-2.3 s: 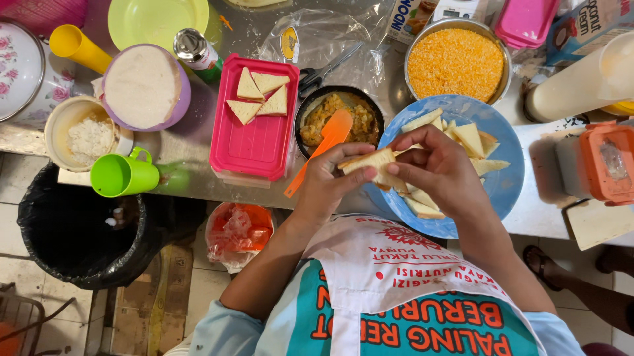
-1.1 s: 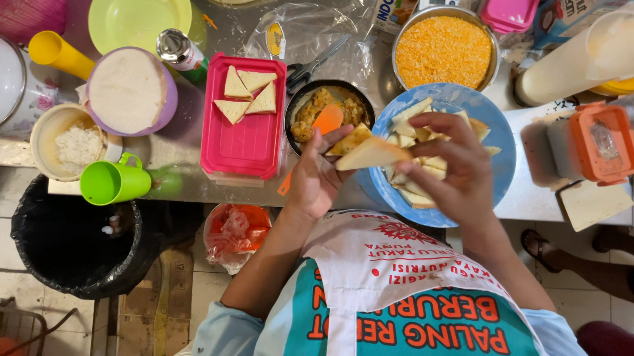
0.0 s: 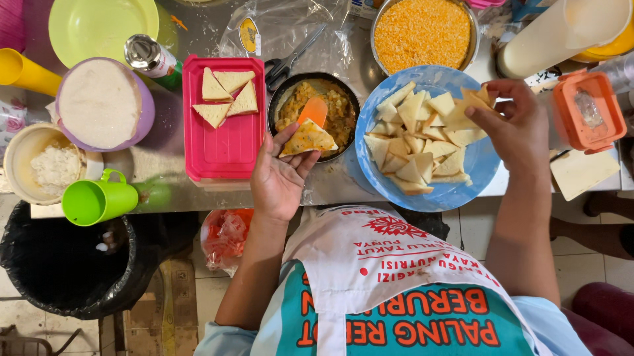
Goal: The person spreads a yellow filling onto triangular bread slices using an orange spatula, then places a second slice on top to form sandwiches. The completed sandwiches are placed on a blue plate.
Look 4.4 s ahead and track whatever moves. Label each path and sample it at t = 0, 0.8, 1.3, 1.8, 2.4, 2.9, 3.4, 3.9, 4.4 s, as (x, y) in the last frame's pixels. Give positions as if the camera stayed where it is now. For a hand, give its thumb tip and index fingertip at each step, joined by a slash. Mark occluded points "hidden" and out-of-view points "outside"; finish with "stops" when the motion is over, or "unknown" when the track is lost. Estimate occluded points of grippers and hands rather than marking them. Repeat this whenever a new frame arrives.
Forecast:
bread triangle with yellow filling: (308, 140) (311, 139) (306, 139) (306, 134) (306, 130) (298, 133) (298, 134) (294, 136) (302, 139)
plain bread triangle: hidden hidden (444, 117) (466, 131) hidden hidden hidden hidden hidden
plain bread triangle: hidden hidden hidden hidden (433, 106) (481, 91) (427, 132) hidden hidden
left hand: (267, 138)/(295, 126) (267, 134)/(296, 123) (267, 137)/(293, 125) (265, 132)/(292, 121) (262, 125)/(291, 117) (258, 133)/(285, 121) (258, 134)/(284, 123) (253, 136)/(279, 125) (264, 139)/(289, 127)
right hand: (466, 109)/(484, 92) (418, 138)/(409, 128) (456, 119)/(455, 107) (477, 124)/(471, 104) (428, 128)/(440, 91) (470, 97)/(477, 78) (455, 106)/(455, 100) (433, 134)/(445, 118) (445, 126)/(443, 110)

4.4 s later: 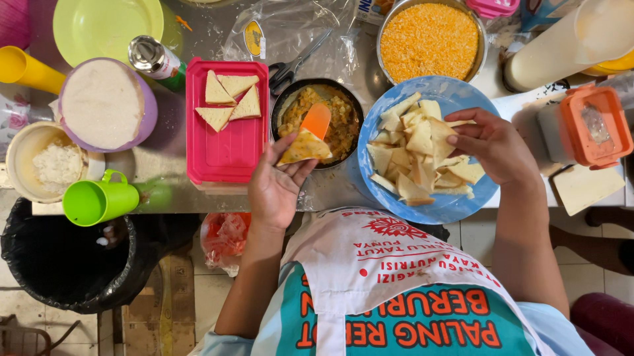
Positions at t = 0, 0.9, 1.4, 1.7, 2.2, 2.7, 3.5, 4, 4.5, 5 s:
bread triangle with yellow filling: (304, 148) (343, 151) (338, 152) (340, 153) (349, 153) (316, 138) (259, 152) (294, 144) (313, 145) (325, 148)
toasted bread triangle: (442, 140) (356, 166) (393, 157) (389, 164) (373, 188) hidden hidden hidden hidden hidden
white bread triangle with crust: hidden hidden hidden hidden hidden hidden hidden (395, 140) (403, 151) (334, 179)
left hand: (266, 147)/(292, 136) (311, 150)/(337, 130) (302, 154)/(325, 133) (305, 153)/(329, 133) (312, 150)/(341, 135) (275, 140)/(304, 126) (212, 160)/(243, 140) (256, 152)/(276, 133) (276, 153)/(297, 129) (290, 154)/(314, 132)
right hand: (450, 139)/(448, 122) (369, 169)/(372, 149) (402, 147)/(397, 140) (411, 153)/(402, 142) (400, 172)/(382, 181) (403, 180)/(387, 179) (329, 188)/(312, 188) (406, 139)/(418, 128) (415, 161)/(403, 133) (355, 186)/(360, 160)

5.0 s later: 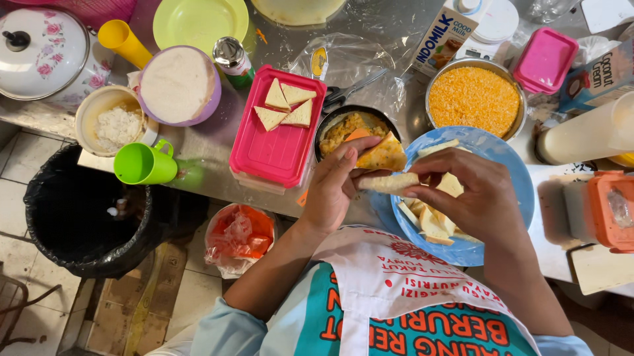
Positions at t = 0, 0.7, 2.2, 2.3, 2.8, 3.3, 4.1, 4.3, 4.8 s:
bread triangle with yellow filling: (383, 155) (391, 162) (394, 165) (392, 164) (396, 163) (394, 167) (406, 157) (414, 169) (404, 173)
white bread triangle with crust: (388, 182) (398, 173) (402, 173) (400, 172) (404, 172) (402, 175) (407, 168) (413, 180) (403, 181)
left hand: (353, 152)/(376, 141) (404, 187)/(395, 146) (403, 180)/(400, 146) (401, 174)/(397, 144) (397, 168)/(394, 144) (405, 183)/(401, 149) (405, 176)/(396, 133) (414, 187)/(410, 145) (405, 188)/(402, 166)
right hand: (405, 192)/(416, 169) (414, 178)/(421, 154) (406, 192)/(405, 166) (405, 190)/(404, 166) (413, 178)/(406, 163) (410, 190)/(411, 167) (416, 190)/(438, 139) (415, 192)/(423, 161) (412, 195)/(415, 171)

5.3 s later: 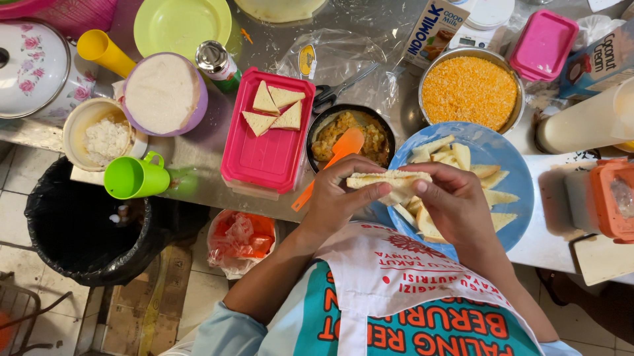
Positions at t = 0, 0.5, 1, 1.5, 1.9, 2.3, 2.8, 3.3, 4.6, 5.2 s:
orange spatula: (335, 161) (335, 161) (337, 161) (410, 205) (403, 198) (403, 200) (388, 184) (388, 190) (334, 165) (334, 165)
bread triangle with yellow filling: (389, 177) (423, 161) (459, 171) (450, 154) (444, 160) (448, 161) (448, 163) (453, 158) (358, 169) (282, 142)
white bread triangle with crust: (391, 185) (430, 168) (472, 168) (461, 153) (454, 157) (457, 159) (457, 162) (464, 156) (362, 171) (282, 140)
left hand: (390, 189)/(385, 170) (368, 174)/(358, 148) (324, 176)/(326, 163) (363, 222)/(380, 213) (359, 216)/(374, 205) (357, 217)/(372, 208) (350, 208)/(367, 197) (354, 212)/(368, 201) (355, 183)/(354, 170) (275, 140)/(270, 145)
right hand: (414, 185)/(406, 167) (442, 162)/(425, 144) (474, 149)/(447, 134) (475, 130)/(463, 122) (466, 133)/(456, 126) (467, 133)/(454, 127) (460, 136)/(447, 130) (471, 133)/(457, 128) (369, 170)/(374, 159) (447, 176)/(440, 169)

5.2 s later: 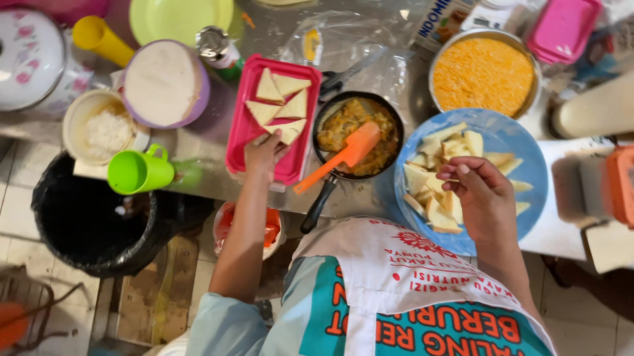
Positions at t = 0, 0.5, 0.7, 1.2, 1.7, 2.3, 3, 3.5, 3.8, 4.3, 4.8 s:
orange spatula: (341, 156) (341, 156) (341, 156) (345, 154) (341, 158) (317, 143) (297, 154) (303, 162) (308, 164) (317, 151) (349, 157)
white bread triangle with crust: hidden hidden hidden (481, 161) (465, 162) (545, 163) (426, 128) (356, 135) (343, 131) (374, 118) (403, 139)
left hand: (280, 131)/(274, 136) (288, 135)/(287, 125) (291, 139)/(293, 133) (328, 169)/(326, 158) (328, 167)/(331, 156) (305, 157)/(305, 144) (289, 163)/(290, 165) (302, 170)/(297, 171) (305, 172)/(303, 174) (302, 171)/(302, 164) (327, 172)/(330, 165)
right hand: (459, 167)/(452, 160) (527, 153)/(526, 150) (477, 134)/(481, 127) (487, 171)/(490, 161) (471, 168)/(475, 151) (554, 187)/(560, 152) (431, 132)/(435, 123) (356, 138)/(358, 121) (343, 146)/(346, 133) (380, 126)/(383, 116) (418, 142)/(405, 120)

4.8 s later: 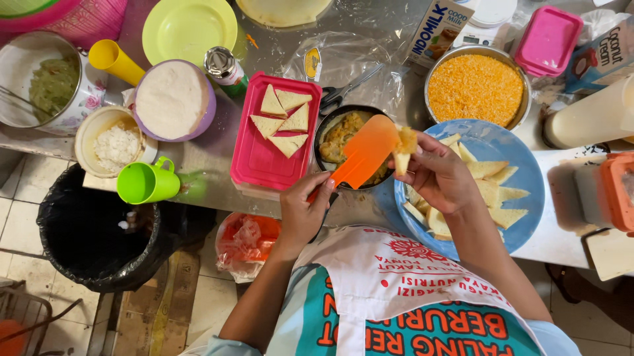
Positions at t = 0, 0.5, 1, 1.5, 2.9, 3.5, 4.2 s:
orange spatula: (352, 166) (342, 162) (361, 166) (368, 169) (373, 186) (374, 195) (383, 195)
white bread triangle with crust: (403, 148) (411, 149) (415, 160) (416, 165) (435, 137) stops
left hand: (331, 181)/(334, 174) (322, 177)/(326, 172) (336, 178)/(341, 175) (340, 177)/(345, 173) (345, 198)/(349, 191) (345, 205)/(349, 200) (360, 204)/(362, 198)
right hand: (418, 151)/(404, 131) (428, 155)/(414, 135) (428, 164)/(414, 142) (429, 166)/(417, 145) (444, 151)/(447, 122) (447, 155)/(449, 131) (445, 151)/(447, 130)

